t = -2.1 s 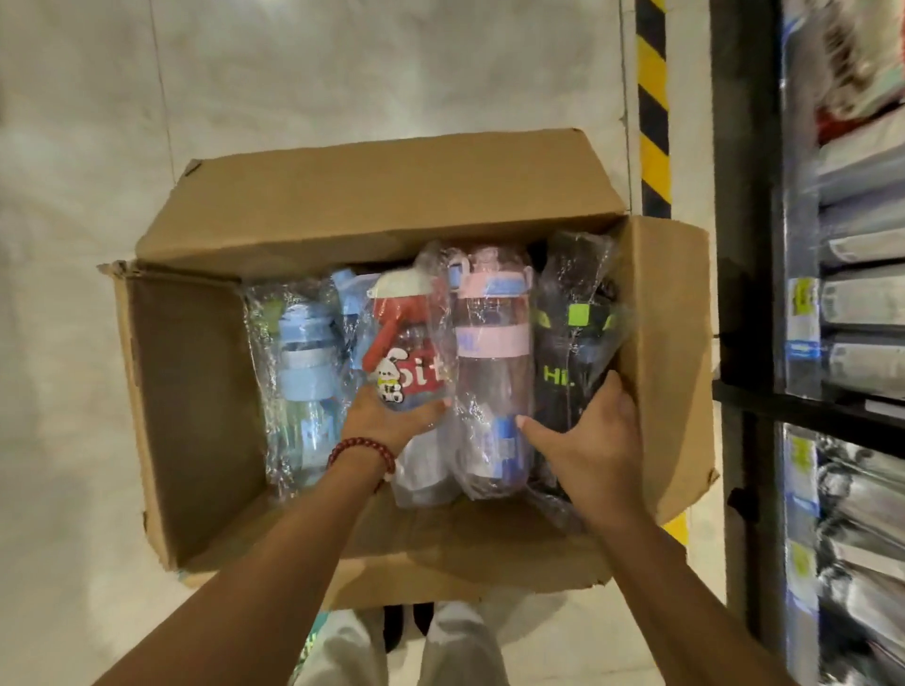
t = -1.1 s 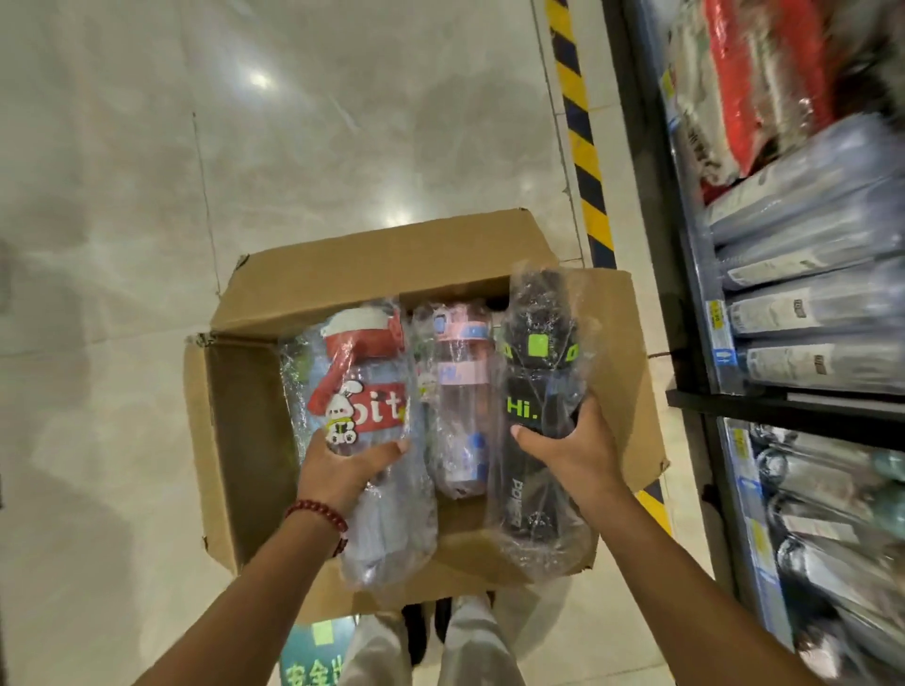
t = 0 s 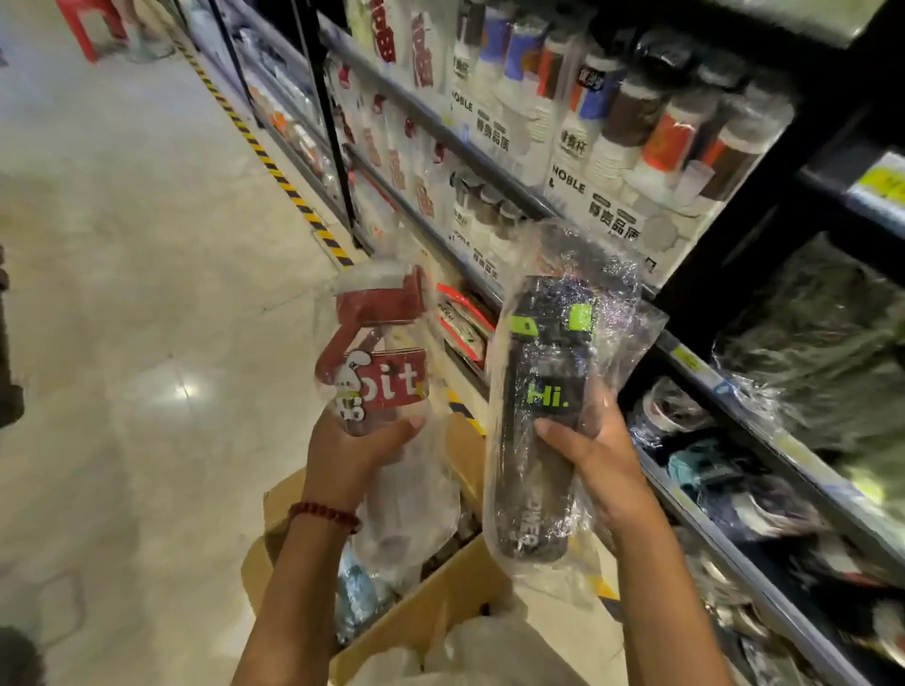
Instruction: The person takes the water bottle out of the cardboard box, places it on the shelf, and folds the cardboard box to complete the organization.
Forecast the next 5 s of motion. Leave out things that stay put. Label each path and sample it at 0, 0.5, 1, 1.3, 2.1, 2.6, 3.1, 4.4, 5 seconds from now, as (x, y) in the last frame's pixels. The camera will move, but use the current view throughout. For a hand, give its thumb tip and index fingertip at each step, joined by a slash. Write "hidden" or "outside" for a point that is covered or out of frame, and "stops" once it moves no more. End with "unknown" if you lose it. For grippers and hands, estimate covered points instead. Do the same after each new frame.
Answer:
clear bottle with red lid and rabbit: (392, 417) (500, 496) outside outside outside outside outside outside outside
black bottle with green Hi. print: (543, 417) outside outside outside hidden hidden hidden outside outside
left hand: (429, 427)/(404, 400) (551, 644)/(534, 553) outside unknown
right hand: (523, 431)/(557, 366) outside/(816, 676) outside unknown

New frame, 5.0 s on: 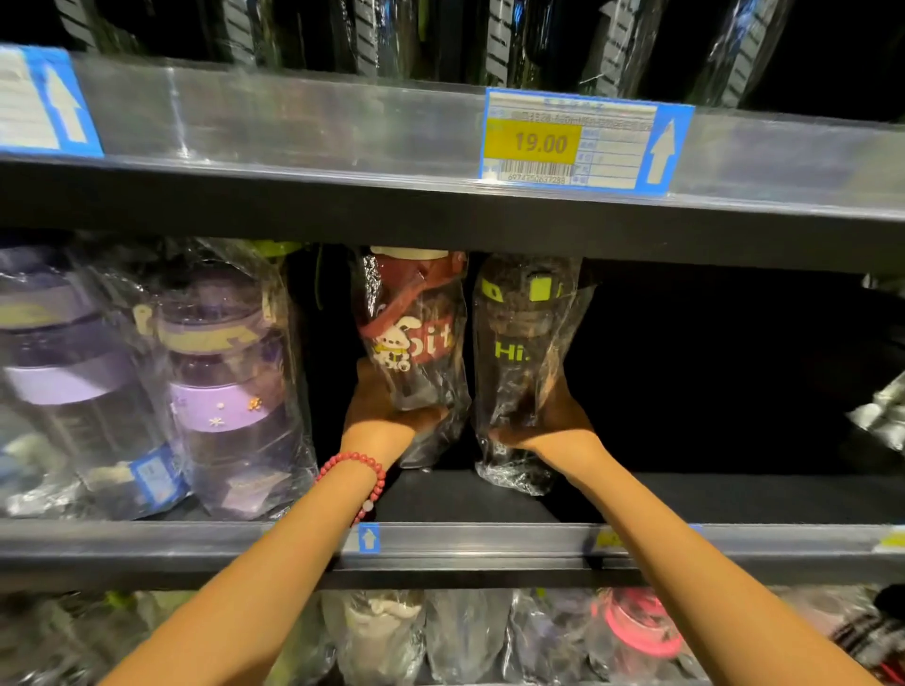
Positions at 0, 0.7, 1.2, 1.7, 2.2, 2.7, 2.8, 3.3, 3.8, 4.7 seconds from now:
clear bottle with red lid and rabbit: (419, 359) (403, 336) (399, 333) (401, 356) stops
black bottle with green Hi. print: (519, 368) (493, 342) (489, 343) (483, 367) stops
right hand: (490, 429)/(518, 400) (464, 412)/(497, 351) (477, 398)/(509, 358) (519, 500)/(545, 447) outside outside outside unknown

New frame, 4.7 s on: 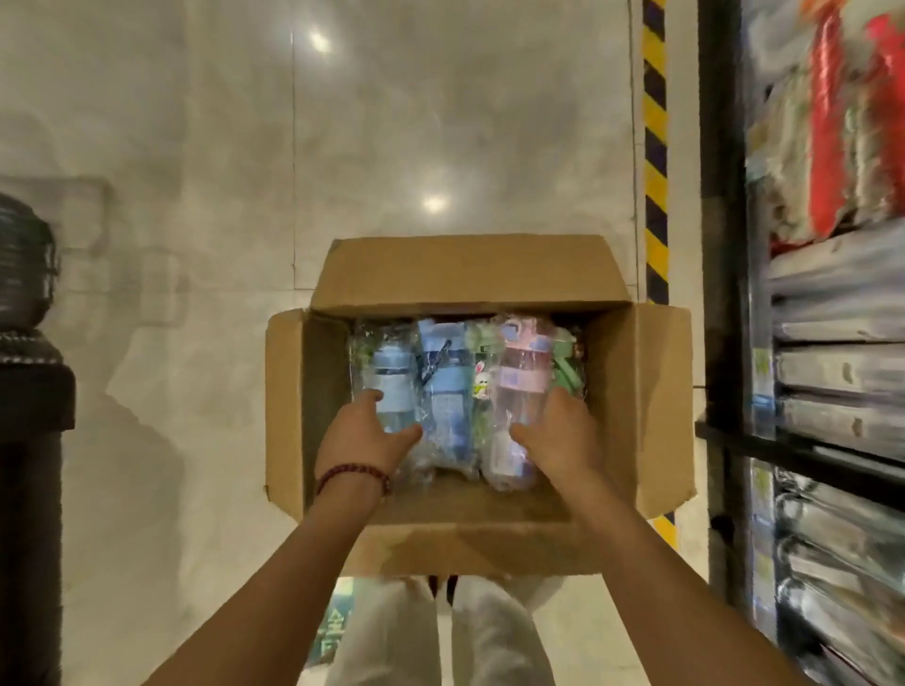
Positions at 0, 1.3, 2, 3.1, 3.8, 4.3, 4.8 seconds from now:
light blue bottle with white lettering: (394, 396) (394, 425) (379, 528) hidden hidden hidden hidden
pink bottle with blue button: (519, 400) (515, 409) outside hidden hidden hidden hidden
left hand: (422, 420)/(380, 387) (419, 425)/(376, 403) (530, 625)/(304, 404) unknown
right hand: (508, 425)/(533, 401) (491, 409)/(540, 380) outside/(862, 447) unknown

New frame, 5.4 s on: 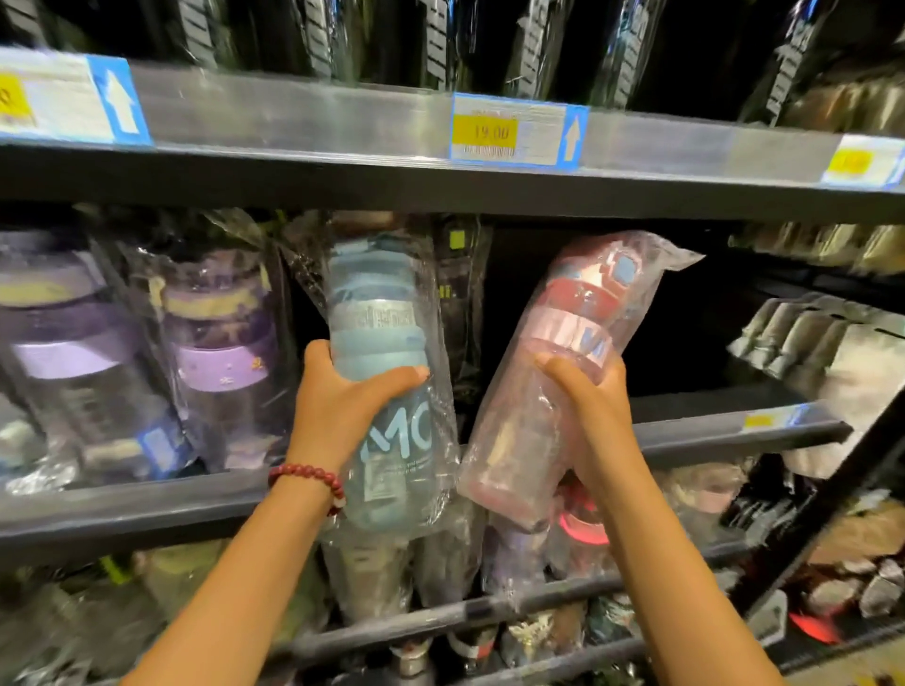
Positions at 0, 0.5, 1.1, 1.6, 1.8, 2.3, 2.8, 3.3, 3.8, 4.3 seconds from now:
light blue bottle with white lettering: (382, 379) (417, 340) (400, 346) (355, 351) (360, 355) (367, 350) (376, 345) (365, 349) stops
pink bottle with blue button: (552, 375) (601, 332) (579, 331) (493, 337) (496, 338) (488, 340) (479, 341) (465, 342) (461, 343) (453, 338)
left hand: (430, 372)/(377, 341) (451, 315)/(390, 313) (452, 352)/(378, 324) (401, 372)/(336, 344) (400, 398)/(335, 370) (422, 401)/(338, 373) (416, 403)/(348, 373) (404, 401)/(338, 354) (408, 395)/(335, 362) (394, 402)/(335, 371)
right hand: (534, 358)/(567, 335) (591, 316)/(621, 297) (544, 347)/(606, 305) (461, 363)/(506, 311) (464, 372)/(511, 322) (457, 401)/(502, 359) (449, 416)/(485, 366) (443, 411)/(481, 389) (440, 415)/(460, 374) (437, 408)/(465, 383)

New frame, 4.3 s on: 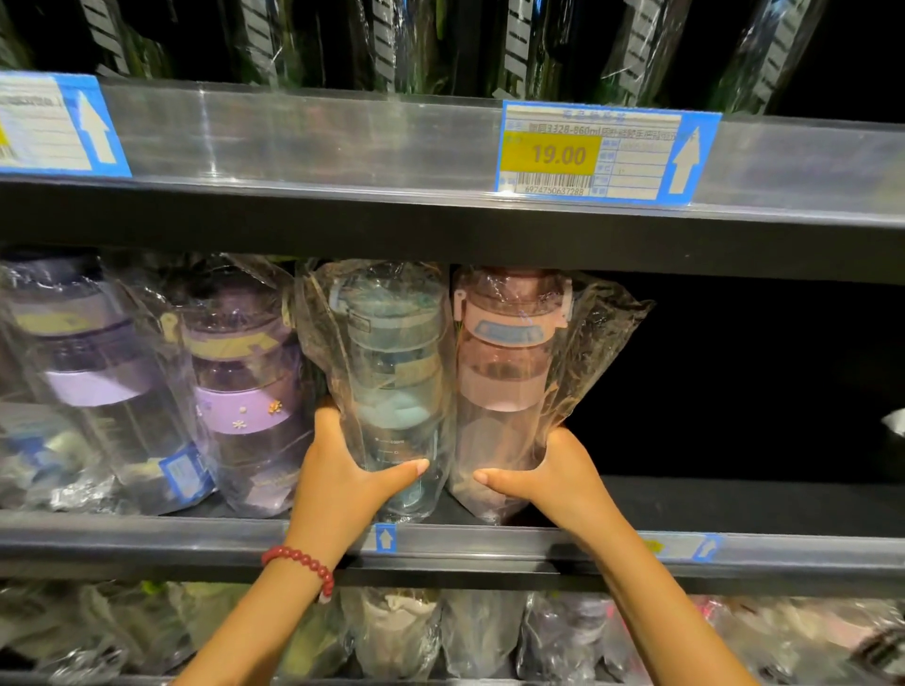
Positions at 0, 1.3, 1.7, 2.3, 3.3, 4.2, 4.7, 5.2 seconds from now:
left hand: (425, 459)/(363, 416) outside unknown
right hand: (475, 471)/(512, 448) outside unknown

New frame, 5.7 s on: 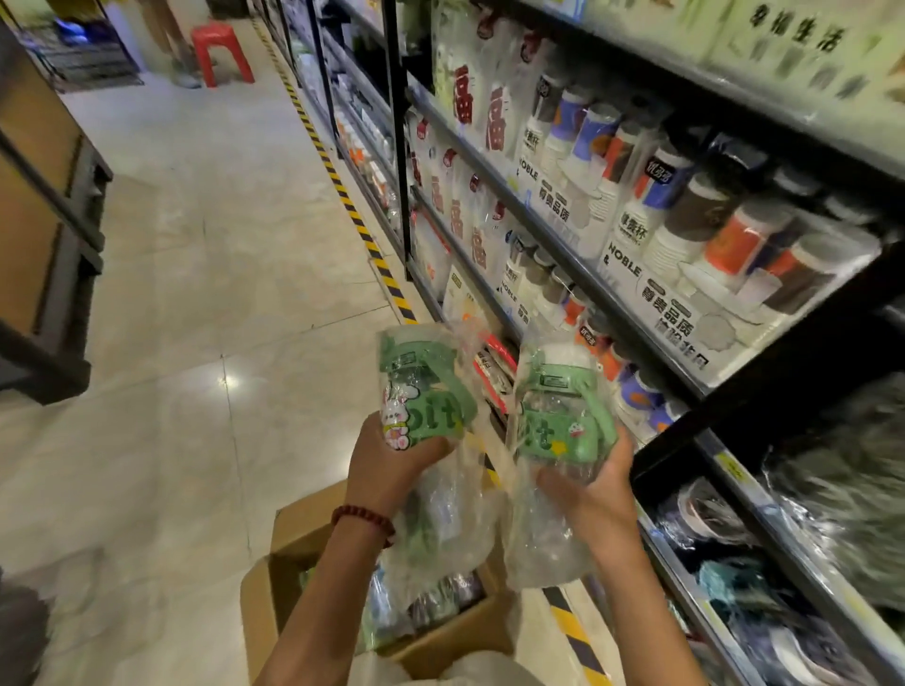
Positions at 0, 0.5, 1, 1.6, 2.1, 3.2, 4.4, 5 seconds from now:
green bottle with white cap and rabbit: (424, 446) (489, 503) outside hidden hidden hidden hidden hidden
green bottle with white cap and star: (556, 455) (700, 639) outside hidden hidden hidden hidden hidden
left hand: (457, 447)/(438, 424) (522, 536)/(503, 466) outside unknown
right hand: (530, 466)/(591, 411) (653, 629)/(795, 617) outside unknown

